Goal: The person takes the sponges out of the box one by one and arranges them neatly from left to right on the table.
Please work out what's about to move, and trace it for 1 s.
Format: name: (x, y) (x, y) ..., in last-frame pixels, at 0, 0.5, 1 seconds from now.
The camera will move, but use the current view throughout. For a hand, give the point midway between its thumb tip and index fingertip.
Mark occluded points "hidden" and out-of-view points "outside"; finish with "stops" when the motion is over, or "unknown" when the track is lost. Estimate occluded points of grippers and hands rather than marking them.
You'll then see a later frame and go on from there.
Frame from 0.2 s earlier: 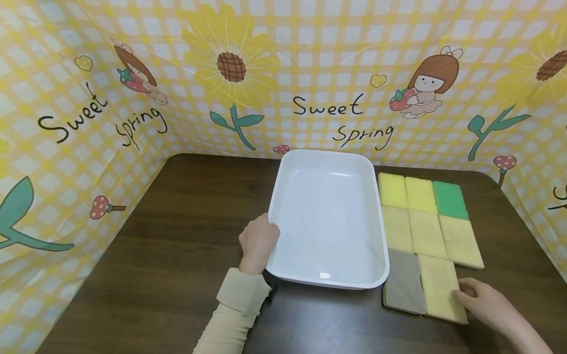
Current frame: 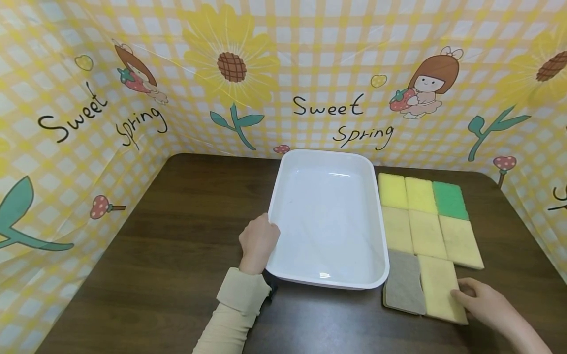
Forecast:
right hand: (440, 284) (442, 281) (460, 243)

